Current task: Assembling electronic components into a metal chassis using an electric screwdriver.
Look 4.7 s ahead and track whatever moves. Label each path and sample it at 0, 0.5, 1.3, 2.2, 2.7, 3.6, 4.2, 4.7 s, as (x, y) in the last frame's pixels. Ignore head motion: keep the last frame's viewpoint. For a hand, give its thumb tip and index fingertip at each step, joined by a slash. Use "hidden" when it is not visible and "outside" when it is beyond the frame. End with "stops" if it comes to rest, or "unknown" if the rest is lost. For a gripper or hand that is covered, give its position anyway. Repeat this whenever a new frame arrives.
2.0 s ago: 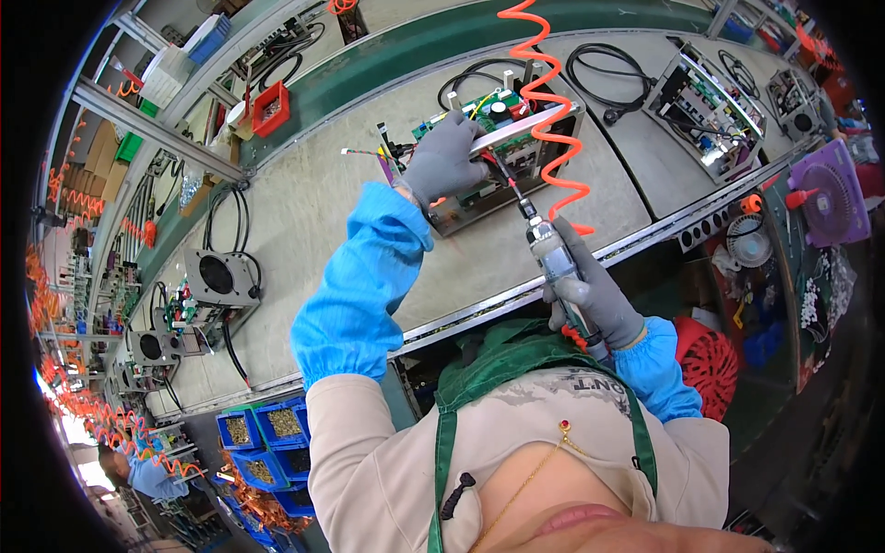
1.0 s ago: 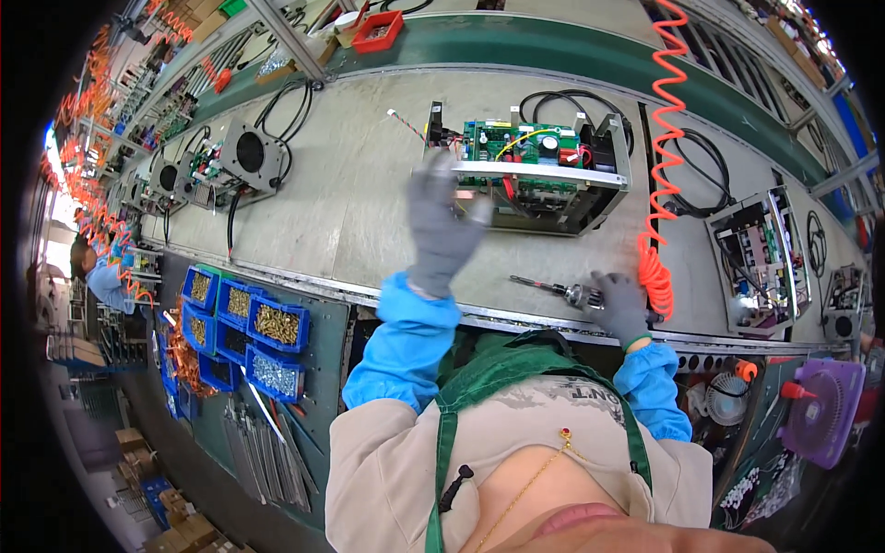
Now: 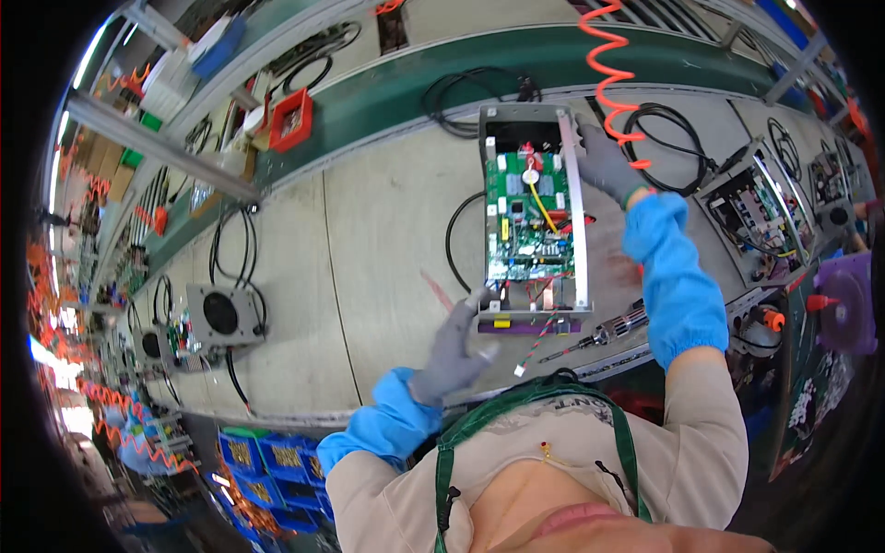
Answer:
open metal chassis with green circuit board: (532, 221) (515, 219) (459, 277) (475, 271) stops
silver powered screwdriver with orange coiled hose: (615, 328) (615, 328) (615, 328) (614, 338) (569, 416) (506, 397) (514, 457) (498, 469)
left hand: (474, 320)/(463, 284) (470, 144)/(473, 133) (394, 346)/(372, 330) (566, 393)/(559, 371) (539, 392)/(531, 365) (325, 445)/(320, 442) (310, 463)/(302, 456) (401, 399)/(400, 383)
right hand: (568, 156)/(576, 122) (541, 373)/(569, 328) (547, 311)/(550, 245) (624, 343)/(614, 319) (582, 380)/(564, 388) (517, 353)/(522, 364) (561, 409)/(527, 410) (538, 468)/(502, 405)

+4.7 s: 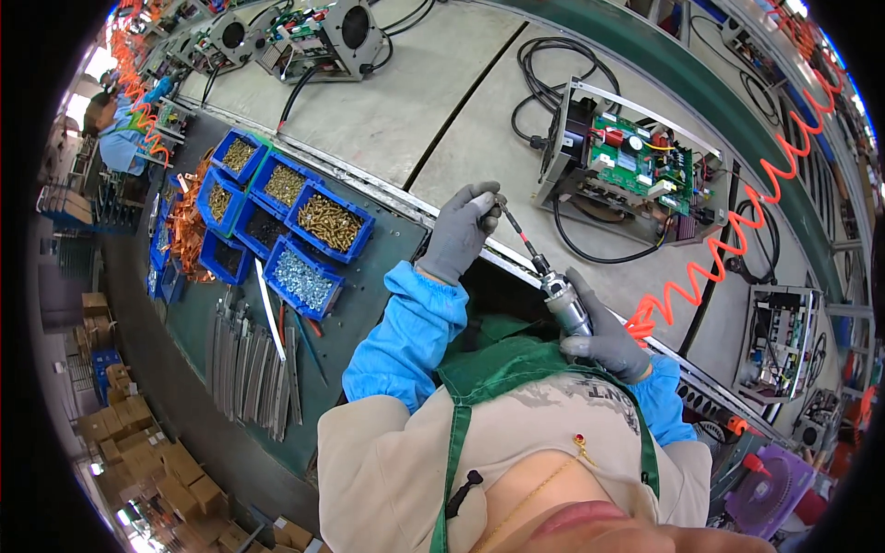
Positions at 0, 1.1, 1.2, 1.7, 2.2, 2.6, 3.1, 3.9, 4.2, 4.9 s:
silver powered screwdriver with orange coiled hose: (567, 306) (524, 301) (523, 297) (530, 302) (658, 350) (703, 376) (718, 370) (696, 305) (700, 333) (694, 340)
long silver metal strip: (270, 310) (270, 310) (270, 310) (244, 288) (514, 225) (546, 176) (622, 224) (657, 274) (624, 201) (643, 177)
small brass standoff: (499, 202) (464, 203) (467, 199) (483, 203) (633, 227) (704, 258) (740, 249) (684, 202) (685, 195) (695, 217)
left hand: (488, 198)/(497, 187) (416, 219)/(421, 206) (316, 250)/(315, 244) (246, 292)/(248, 293) (500, 219)/(502, 209) (541, 199)/(542, 169) (627, 237)/(625, 228) (647, 317)/(666, 294) (610, 215)/(630, 203) (633, 184)/(652, 170)
right hand: (567, 350)/(566, 275) (556, 336)/(548, 265) (554, 329)/(548, 262) (554, 336)/(555, 271) (641, 389)/(651, 323) (686, 411)/(694, 349) (698, 411)/(689, 345) (666, 345)/(673, 277) (673, 378)/(681, 299) (668, 389)/(677, 317)

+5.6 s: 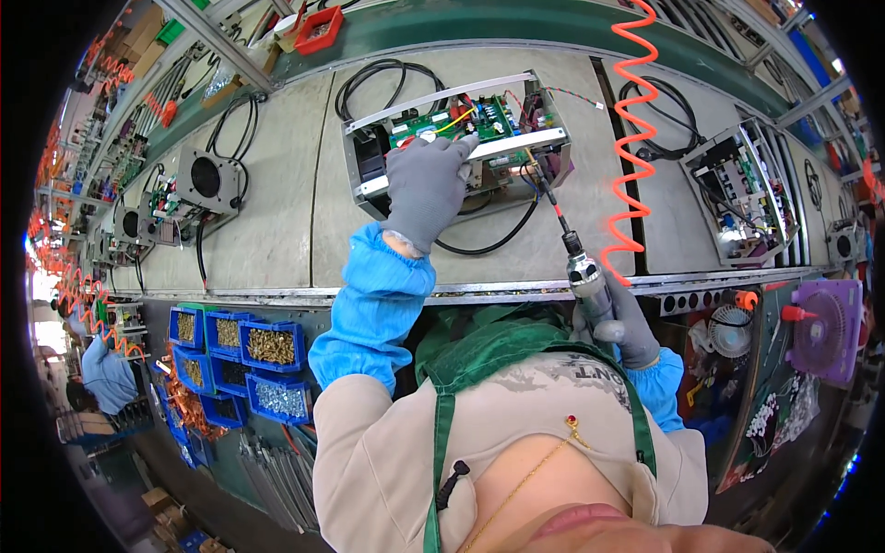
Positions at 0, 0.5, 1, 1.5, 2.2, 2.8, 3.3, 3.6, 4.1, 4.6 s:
silver powered screwdriver with orange coiled hose: (588, 283) (563, 285) (543, 289) (542, 290) (555, 270) (550, 284) (538, 283) (536, 286) stops
small brass standoff: (531, 158) (497, 168) (486, 166) (488, 167) hidden hidden hidden hidden hidden hidden
left hand: (460, 168)/(472, 142) (466, 166)/(482, 141) (468, 162)/(488, 142) (477, 156)/(497, 137) (276, 386)/(269, 383) (251, 370)/(250, 371) (465, 138)/(480, 113) (479, 143)/(501, 117) (483, 166)/(495, 139) (480, 164)/(494, 137)
right hand: (596, 340)/(579, 264) (573, 336)/(570, 254) (550, 340)/(555, 263) (568, 312)/(541, 261) (577, 299)/(560, 239) (564, 310)/(559, 244) (548, 325)/(555, 250) (544, 329)/(550, 253) (546, 329)/(545, 254) (529, 328)/(538, 256)

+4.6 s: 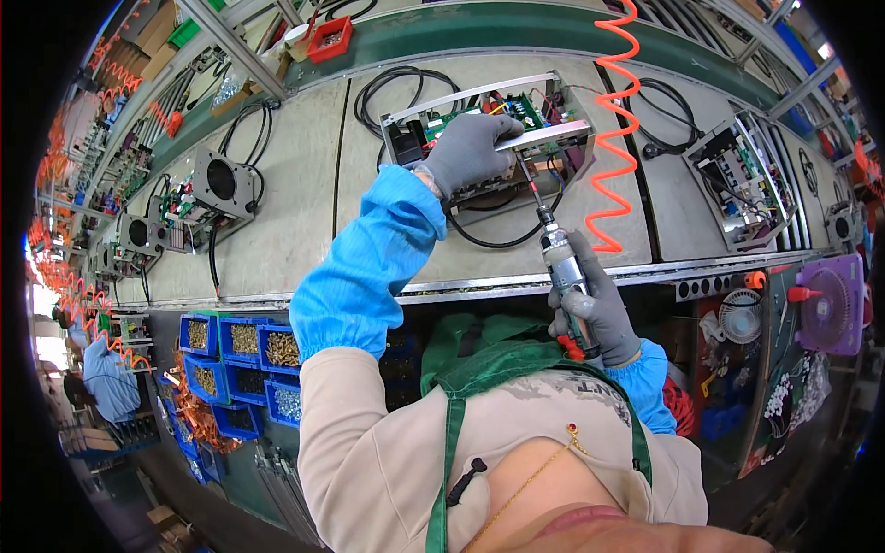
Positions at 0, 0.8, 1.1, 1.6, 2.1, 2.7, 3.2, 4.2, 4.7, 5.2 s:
silver powered screwdriver with orange coiled hose: (564, 267) (549, 305) (551, 299) (541, 315) (486, 328) (483, 335) (466, 338) (526, 291) (513, 294) (493, 287)
small brass standoff: hidden hidden hidden hidden (373, 290) (389, 281) (365, 292) (448, 180) stops
left hand: (508, 156)/(519, 132) (518, 304)/(513, 269) (339, 350)/(326, 339) (294, 338)/(287, 327) (354, 284)/(354, 270) (379, 269)/(383, 254) (292, 388)/(286, 385) (347, 225)/(354, 217) (430, 144)/(425, 142) (433, 147)/(432, 142)
right hand: (569, 302)/(568, 240) (564, 302)/(542, 279) (559, 296)/(543, 271) (555, 335)/(543, 289) (515, 363)/(486, 299) (511, 376)/(481, 308) (495, 374)/(465, 311) (538, 334)/(534, 258) (518, 339)/(521, 263) (501, 329)/(512, 257)

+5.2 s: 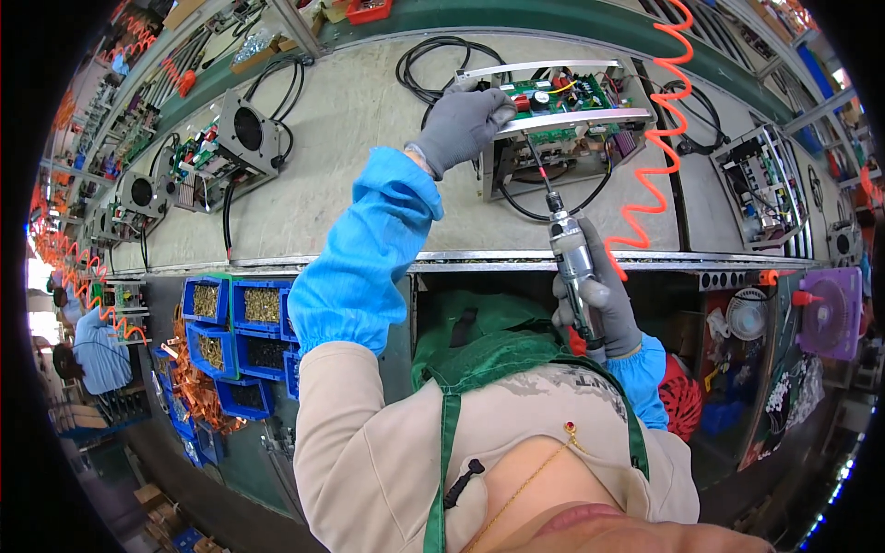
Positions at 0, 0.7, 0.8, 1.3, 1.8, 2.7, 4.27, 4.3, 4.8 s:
silver powered screwdriver with orange coiled hose: (570, 254) (566, 258) (565, 258) (565, 260) (564, 257) (575, 267) (568, 191) (571, 193) (576, 197)
left hand: (511, 113)/(505, 108) (518, 121)/(514, 118) (517, 121)/(514, 118) (507, 141)/(514, 129) (508, 142)/(510, 122) (543, 264)/(544, 242) (277, 347)/(262, 347) (279, 344)/(262, 344) (285, 342)/(277, 341)
right hand: (586, 294)/(581, 229) (574, 297)/(578, 231) (574, 296)/(578, 231) (578, 295)/(579, 230) (575, 289)/(577, 225) (578, 325)/(580, 303) (532, 217)/(525, 179) (533, 216)/(527, 178) (544, 204)/(548, 170)

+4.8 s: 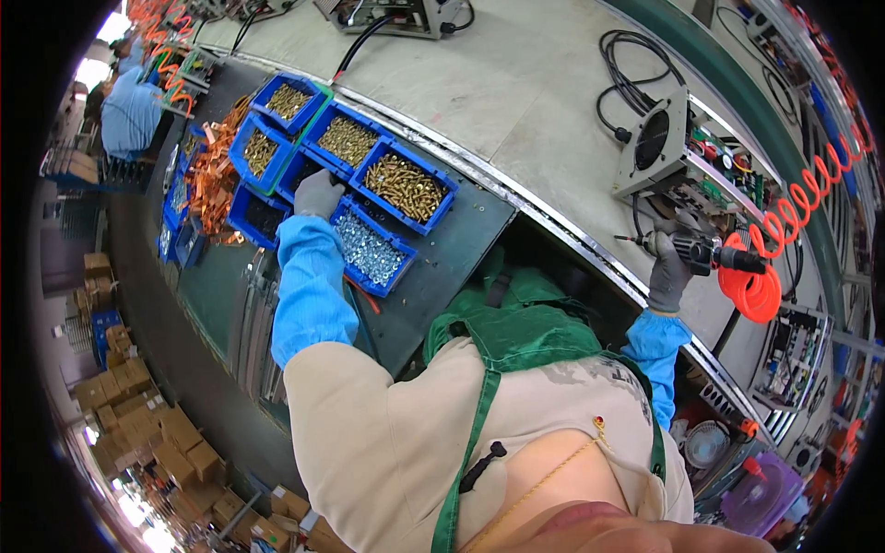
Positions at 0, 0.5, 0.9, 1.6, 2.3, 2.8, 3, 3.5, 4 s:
silver powered screwdriver with orange coiled hose: (691, 250) (772, 301) (823, 335) (845, 315) (846, 300) (846, 293) (844, 290) (851, 301) (861, 265)
left hand: (340, 186)/(331, 180) (322, 173)/(317, 173) (448, 222)/(442, 217) (525, 189)/(521, 174) (754, 244)/(777, 205) (754, 236)/(780, 214) (749, 200)/(767, 184) (768, 183)/(763, 174) (778, 185)/(770, 178)
right hand: (665, 236)/(686, 214) (764, 287)/(786, 261) (824, 354)/(849, 335) (848, 331)/(866, 310) (853, 313)/(867, 286) (851, 304)/(867, 274) (851, 301)/(865, 272) (858, 315)/(871, 292) unknown

